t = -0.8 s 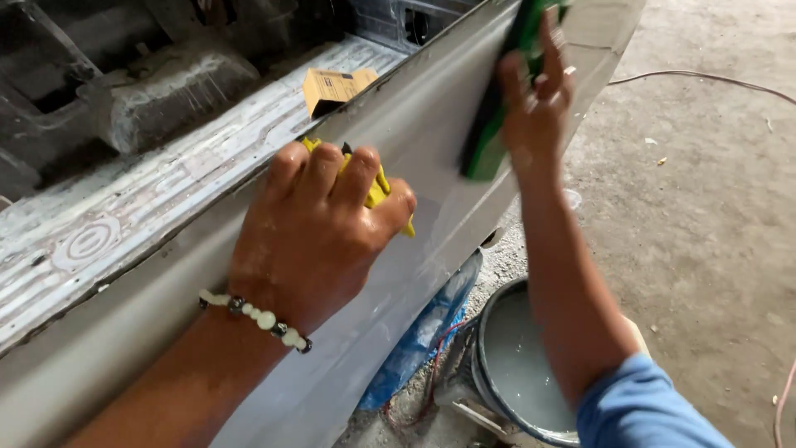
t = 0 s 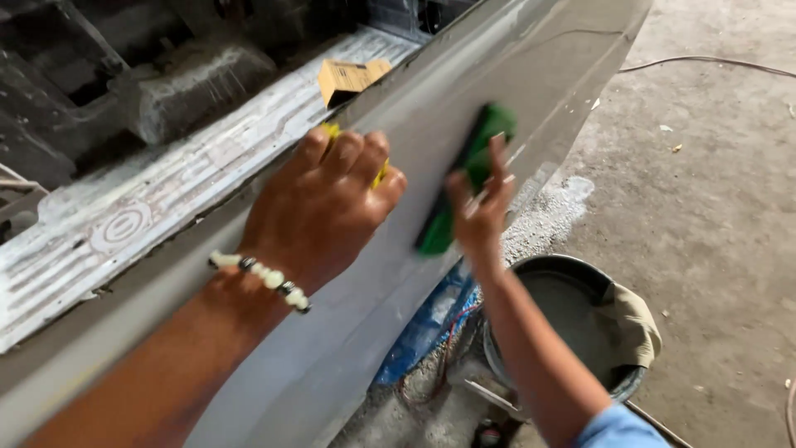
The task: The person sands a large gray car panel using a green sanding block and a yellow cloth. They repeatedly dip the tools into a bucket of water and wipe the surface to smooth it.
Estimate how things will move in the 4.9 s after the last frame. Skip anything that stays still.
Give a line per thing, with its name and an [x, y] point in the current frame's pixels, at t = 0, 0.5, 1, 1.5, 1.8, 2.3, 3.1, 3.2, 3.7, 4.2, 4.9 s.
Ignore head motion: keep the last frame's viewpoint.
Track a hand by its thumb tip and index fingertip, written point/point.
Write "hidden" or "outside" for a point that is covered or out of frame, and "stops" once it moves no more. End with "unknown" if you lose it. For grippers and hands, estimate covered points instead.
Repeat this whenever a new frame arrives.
green sanding block: [466, 179] [381, 181] [454, 195] [454, 219] [474, 213] [470, 231] [458, 222] [388, 281] [316, 295] [386, 230] [369, 269]
yellow cloth: [356, 154] [330, 177] [351, 175] [342, 163] [346, 166] [345, 173] [355, 180] [341, 175] [184, 313] [163, 339] [185, 330]
left hand: [373, 187]/[385, 171] [353, 209]/[355, 161] [372, 199]/[375, 173] [374, 216]/[380, 188] [373, 235]/[378, 209] [370, 242]/[378, 212] [378, 239]/[394, 212] [368, 237]/[378, 209] [211, 338]/[208, 322] [192, 378]/[174, 334] [216, 365]/[197, 327]
right hand: [441, 189]/[485, 150] [384, 191]/[415, 129] [437, 193]/[478, 159] [438, 220]/[475, 189] [462, 209]/[494, 187] [456, 236]/[491, 207] [441, 222]/[482, 185] [378, 283]/[416, 235] [318, 295]/[338, 250] [357, 231]/[402, 179] [342, 272]/[385, 219]

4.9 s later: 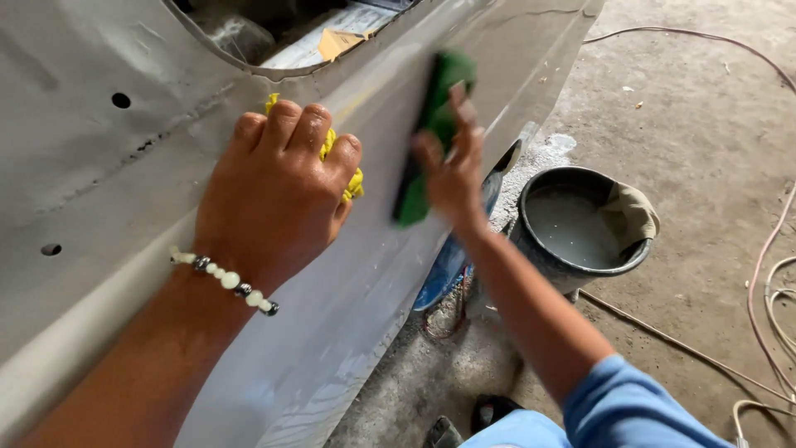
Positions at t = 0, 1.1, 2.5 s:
green sanding block: [434, 137] [388, 246] [433, 167]
yellow cloth: [323, 147] [325, 126] [362, 142]
left hand: [342, 186]/[338, 139] [349, 151]/[350, 133] [385, 205]/[380, 158]
right hand: [411, 141]/[448, 90] [381, 241]/[421, 192] [412, 178]/[458, 128]

